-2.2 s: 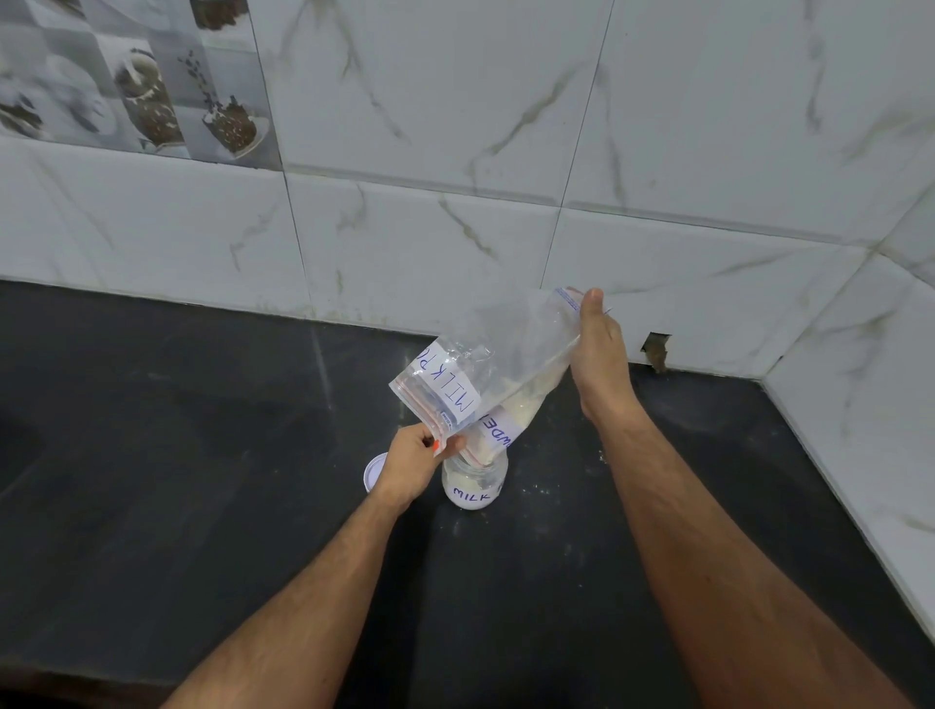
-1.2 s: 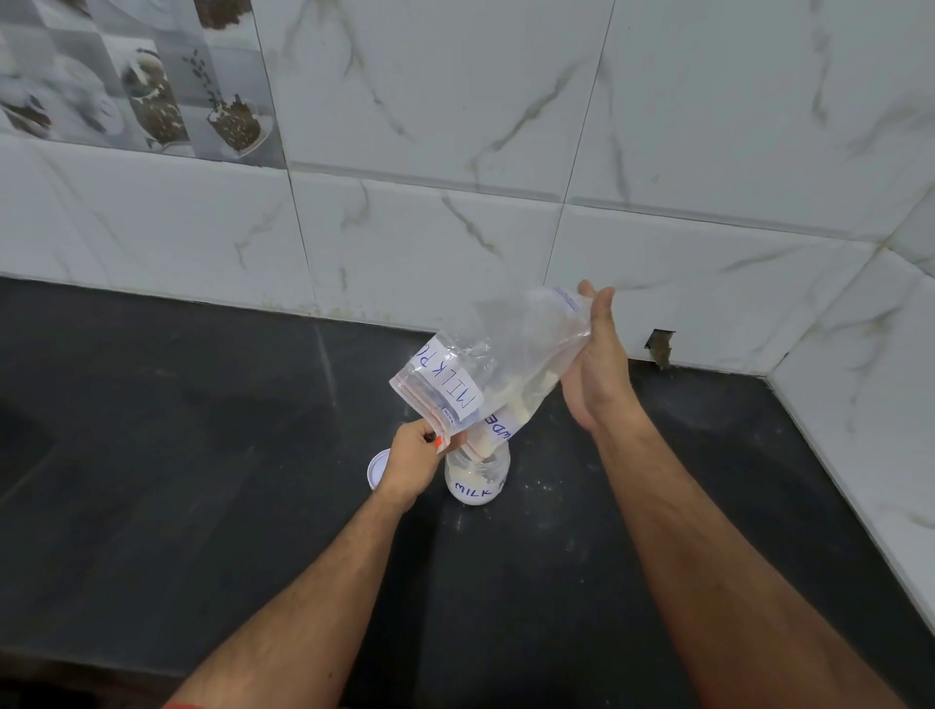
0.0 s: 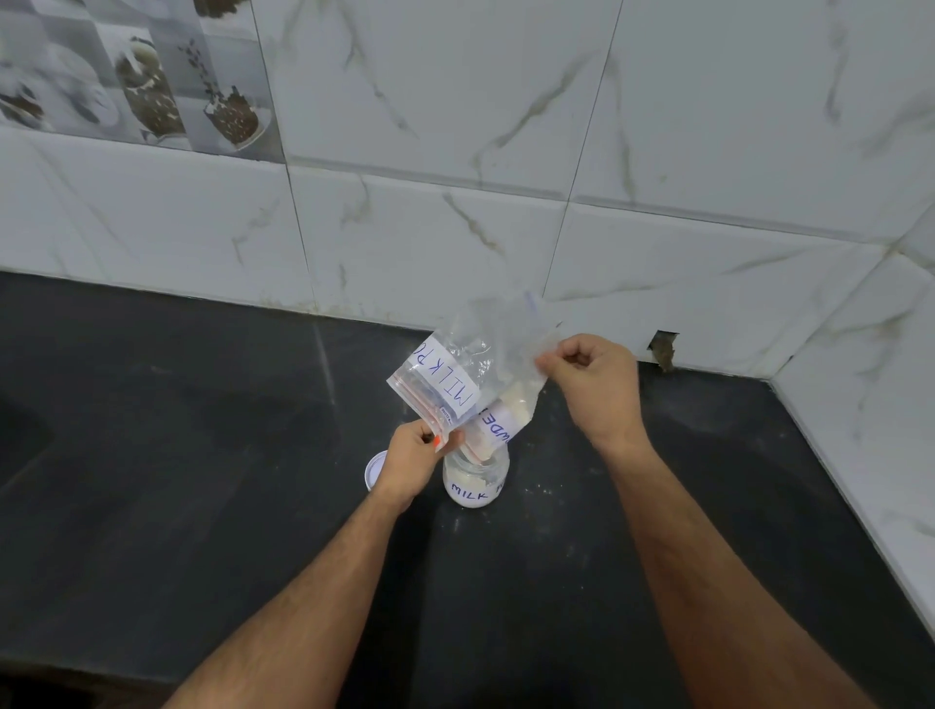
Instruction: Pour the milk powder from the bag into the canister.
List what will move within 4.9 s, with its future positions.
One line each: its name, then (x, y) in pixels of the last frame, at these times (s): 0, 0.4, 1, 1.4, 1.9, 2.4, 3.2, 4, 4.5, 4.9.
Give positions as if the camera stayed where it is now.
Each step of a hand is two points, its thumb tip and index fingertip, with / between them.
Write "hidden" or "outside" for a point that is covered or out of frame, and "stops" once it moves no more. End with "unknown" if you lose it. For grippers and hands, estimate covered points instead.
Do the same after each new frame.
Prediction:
clear zip bag labelled MILK POWDER: (482, 371) (491, 367) (489, 367) (467, 369) (465, 366) (472, 359) (466, 345) (484, 346) (488, 347) (507, 350)
right hand: (541, 357)/(545, 366) (551, 347)/(569, 350) (576, 320)/(523, 333) (526, 346)/(521, 335) (527, 346)/(519, 342) (548, 346)/(503, 351) (504, 359)/(476, 357) (521, 348)/(489, 351) (523, 358)/(507, 362) (532, 360)/(520, 364)

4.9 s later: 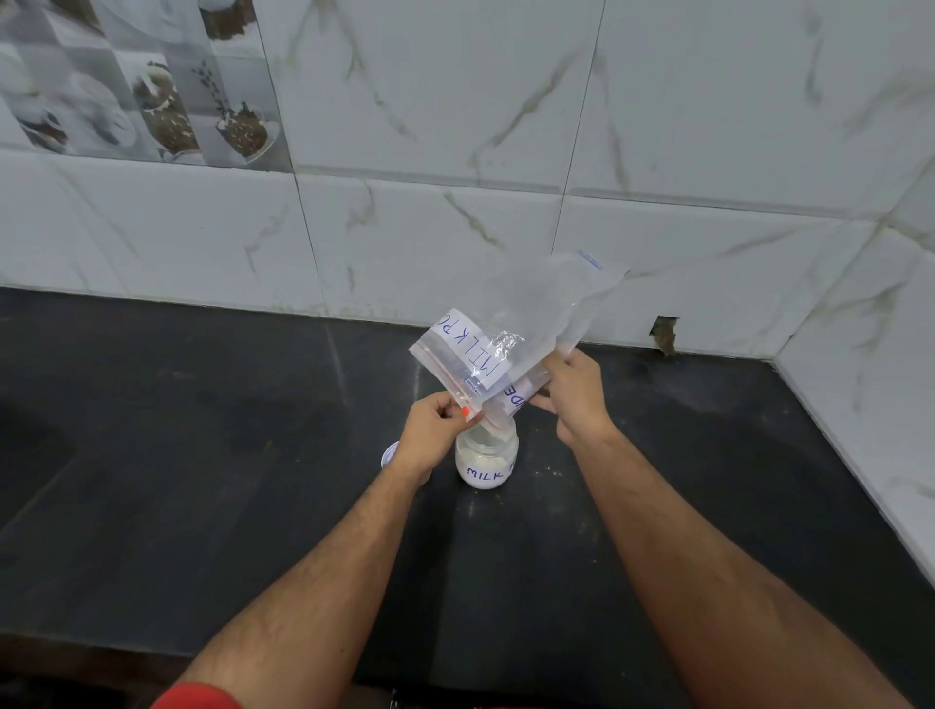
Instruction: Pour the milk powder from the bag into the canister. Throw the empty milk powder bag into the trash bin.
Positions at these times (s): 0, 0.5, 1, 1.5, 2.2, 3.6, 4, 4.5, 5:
clear zip bag labelled MILK POWDER: (511, 336) (582, 329) (623, 334) (657, 350) (647, 340) (655, 334) (637, 359) (633, 392) (680, 489)
left hand: (482, 413)/(477, 415) (510, 355)/(517, 347) (575, 322)/(577, 321) (585, 317)/(578, 322) (601, 295)/(604, 311) (595, 327)/(595, 325) (583, 355)/(585, 344) (552, 337)/(599, 389) (597, 462)/(616, 446)
right hand: (536, 344)/(525, 348) (610, 350)/(596, 337) (657, 353)/(697, 323) (725, 289)/(717, 299) (733, 268)/(720, 271) (724, 315)/(716, 307) (702, 360)/(687, 340) (717, 373)/(712, 361) (769, 471)/(734, 482)

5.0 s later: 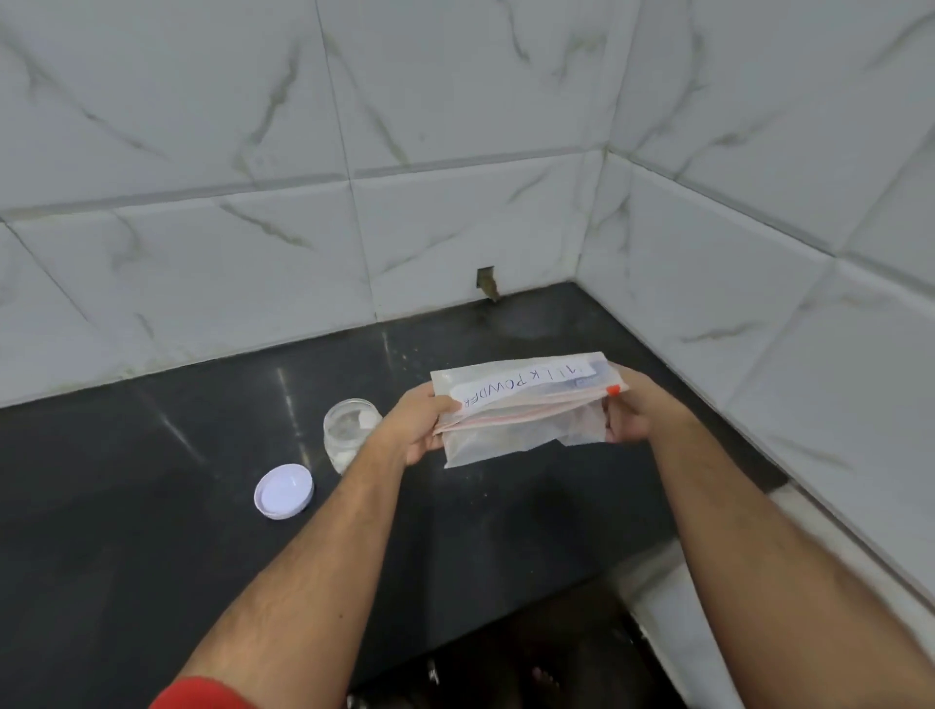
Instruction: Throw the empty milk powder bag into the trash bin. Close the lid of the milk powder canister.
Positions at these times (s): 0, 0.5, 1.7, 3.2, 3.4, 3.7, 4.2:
clear zip bag labelled MILK POWDER: (526, 406) (602, 491) outside outside stops
left hand: (456, 412)/(468, 393) (535, 476)/(543, 454) outside outside outside outside outside/(735, 664)
right hand: (580, 366)/(562, 385) (697, 499)/(685, 491) outside outside outside outside outside/(794, 685)

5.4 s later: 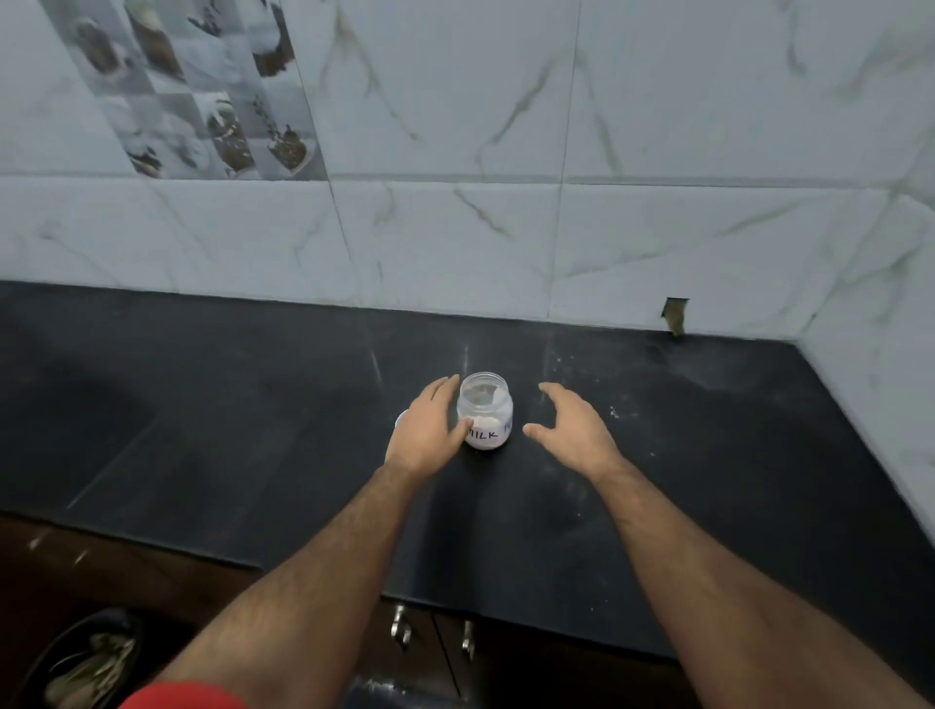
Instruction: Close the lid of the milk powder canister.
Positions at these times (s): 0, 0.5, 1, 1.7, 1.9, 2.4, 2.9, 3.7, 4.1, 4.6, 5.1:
clear labelled milk powder canister: (485, 412) (485, 412) (489, 408) (510, 382) (497, 394) (487, 383) (477, 387) (481, 371) (497, 370) (479, 375) (477, 369)
white round canister lid: (400, 420) (400, 420) (422, 428) (447, 372) (464, 325) (484, 335) (474, 342) (477, 330) (494, 329) (478, 334) (475, 318)
left hand: (469, 419)/(454, 375) (461, 429)/(444, 387) (430, 425)/(418, 385) (460, 360)/(446, 357) (467, 305)/(460, 323) (490, 322)/(491, 338) (485, 321)/(487, 346) (487, 302)/(483, 315) (468, 327)/(458, 315) (495, 322)/(484, 310) (486, 320)/(479, 307)
right hand: (526, 429)/(542, 386) (487, 451)/(520, 394) (452, 427)/(516, 391) (482, 388)/(523, 361) (471, 402)/(506, 367) (458, 388)/(490, 357) (447, 390)/(486, 355) (448, 375)/(494, 342) (465, 368)/(512, 338) (448, 370)/(491, 341) (450, 367)/(481, 340)

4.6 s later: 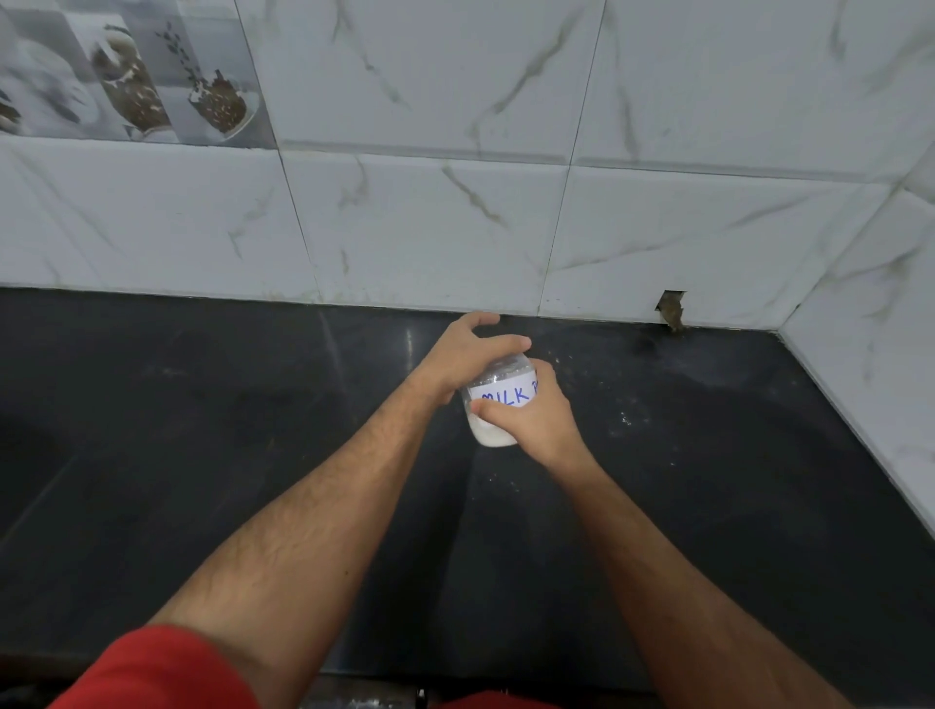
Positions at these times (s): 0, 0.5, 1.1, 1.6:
clear labelled milk powder canister: (500, 399) (499, 393) (512, 407) (535, 418)
white round canister lid: (497, 351) (502, 338) (511, 361) (538, 381)
left hand: (530, 343)/(502, 322) (525, 344)/(510, 325) (483, 377)/(493, 386) (520, 396)/(519, 378)
right hand: (472, 402)/(515, 360) (477, 400)/(505, 360) (487, 416)/(524, 381) (545, 440)/(554, 398)

